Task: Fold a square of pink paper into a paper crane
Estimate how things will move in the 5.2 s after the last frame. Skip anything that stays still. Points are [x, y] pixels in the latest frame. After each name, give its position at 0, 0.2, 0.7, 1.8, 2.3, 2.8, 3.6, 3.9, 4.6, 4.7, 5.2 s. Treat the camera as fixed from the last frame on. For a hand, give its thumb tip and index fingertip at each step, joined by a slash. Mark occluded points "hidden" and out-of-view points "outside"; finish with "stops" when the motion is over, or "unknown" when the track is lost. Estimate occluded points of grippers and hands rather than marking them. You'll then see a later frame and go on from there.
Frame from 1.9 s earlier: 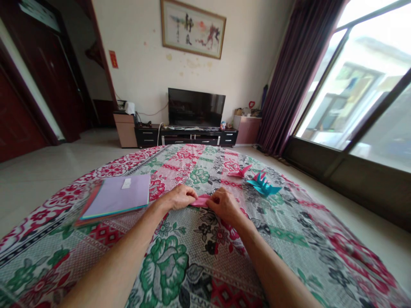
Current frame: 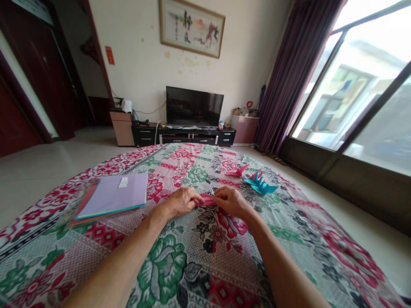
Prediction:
pink folded origami paper: [207, 200] [206, 200] [205, 200] [203, 200] [203, 202] [203, 201] [205, 199] [205, 199] [203, 193] [203, 193] [201, 196]
left hand: [196, 203]/[204, 204] [196, 202]/[204, 204] [195, 203]/[203, 204] [195, 202]/[201, 196] [197, 201]/[203, 201] [200, 201]/[202, 201] [212, 198]/[208, 194] [211, 195]/[209, 198] [206, 190]/[205, 193] [207, 191]/[205, 194] [205, 194]/[205, 197]
right hand: [216, 198]/[215, 204] [214, 199]/[215, 205] [214, 200]/[214, 203] [214, 201]/[209, 196] [211, 201]/[205, 200] [211, 201]/[205, 197] [216, 198]/[208, 195] [216, 194]/[207, 186] [206, 187]/[205, 188] [206, 187]/[205, 188] [209, 184]/[207, 193]

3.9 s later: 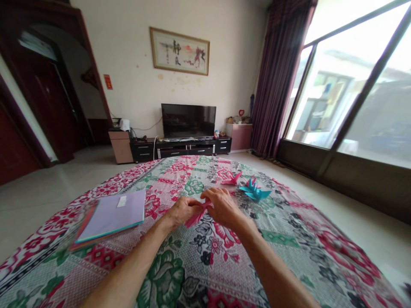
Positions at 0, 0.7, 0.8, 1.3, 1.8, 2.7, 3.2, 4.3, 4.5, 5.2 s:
pink folded origami paper: [200, 210] [199, 205] [198, 205] [197, 208] [198, 212] [196, 206] [195, 201] [200, 210] [199, 211] [196, 203]
left hand: [206, 207]/[205, 210] [201, 201]/[201, 204] [202, 202]/[201, 205] [200, 205]/[200, 209] [200, 210]/[199, 213] [199, 202]/[198, 205] [196, 197]/[196, 204] [202, 207]/[200, 213] [201, 208]/[200, 213] [198, 200]/[198, 201]
right hand: [211, 205]/[202, 197] [201, 199]/[200, 199] [200, 199]/[200, 200] [203, 196]/[202, 204] [201, 199]/[200, 204] [202, 199]/[200, 200] [199, 201]/[196, 197] [214, 189]/[209, 193] [199, 201]/[198, 203] [202, 196]/[197, 200]

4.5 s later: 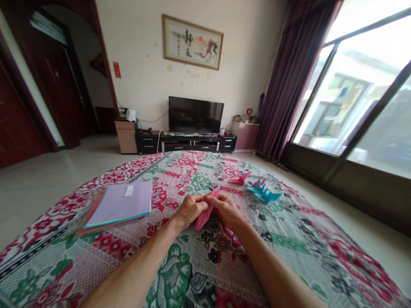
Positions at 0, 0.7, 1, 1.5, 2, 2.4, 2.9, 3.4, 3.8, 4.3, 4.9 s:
pink folded origami paper: [207, 208] [204, 199] [203, 198] [203, 194] [202, 191] [202, 192] [203, 198] [205, 200] [207, 199] [209, 201] [209, 202]
left hand: [209, 205]/[208, 209] [207, 196]/[207, 198] [206, 195]/[205, 197] [205, 192]/[204, 198] [204, 191]/[204, 198] [205, 191]/[203, 199] [206, 193]/[206, 197] [207, 197]/[208, 201] [204, 195]/[205, 205] [205, 198]/[208, 205] [204, 202]/[211, 201]
right hand: [208, 197]/[206, 199] [211, 192]/[205, 196] [206, 197]/[204, 204] [206, 196]/[207, 192] [206, 200]/[205, 186] [207, 200]/[203, 186] [209, 196]/[203, 190] [209, 194]/[206, 194] [209, 195]/[206, 193] [210, 197]/[208, 196] [210, 199]/[208, 198]

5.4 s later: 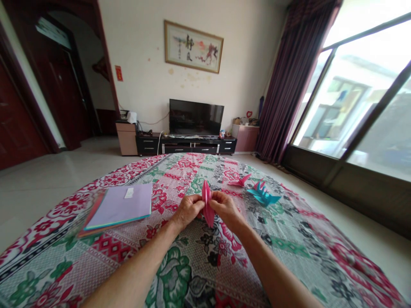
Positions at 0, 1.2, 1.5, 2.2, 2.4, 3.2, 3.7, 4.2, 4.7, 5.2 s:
left hand: [205, 203]/[210, 204] [205, 204]/[208, 209] [206, 204]/[208, 210] [207, 203]/[208, 210] [208, 203]/[208, 208] [208, 198]/[209, 201] [205, 198]/[207, 196] [205, 196]/[204, 199] stops
right hand: [210, 202]/[207, 199] [209, 201]/[209, 201] [211, 202]/[209, 201] [211, 204]/[208, 199] [210, 199]/[207, 199] [208, 199]/[207, 194] [204, 200]/[203, 192] [205, 199]/[206, 194] stops

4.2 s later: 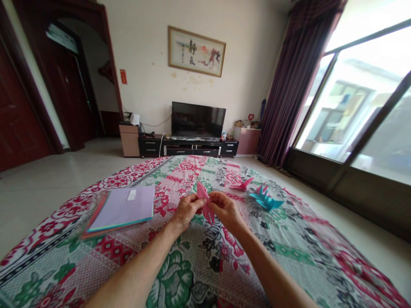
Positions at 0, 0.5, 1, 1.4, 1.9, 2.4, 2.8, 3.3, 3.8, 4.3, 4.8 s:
right hand: [207, 203]/[208, 198] [207, 203]/[208, 199] [207, 202]/[208, 201] [210, 199]/[205, 198] stops

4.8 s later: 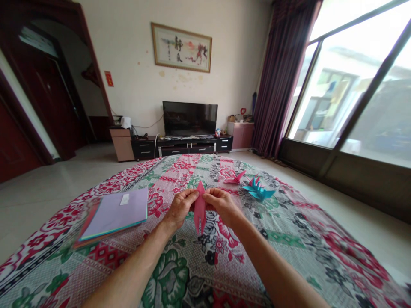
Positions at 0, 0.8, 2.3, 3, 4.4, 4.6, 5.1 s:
pink folded origami paper: [200, 206] [202, 206] [196, 200] [196, 200] [198, 208] [206, 200] [208, 198]
left hand: [201, 192]/[203, 195] [205, 197]/[205, 196] [197, 192]/[196, 193] [197, 192]/[195, 192] [198, 189]/[195, 204] [199, 192]/[202, 201] [204, 200]/[207, 202]
right hand: [203, 194]/[205, 196] [204, 190]/[203, 193] [198, 202]/[198, 207] [199, 201]/[199, 202] [195, 205]/[197, 212] [203, 198]/[202, 202] [207, 194]/[205, 199]

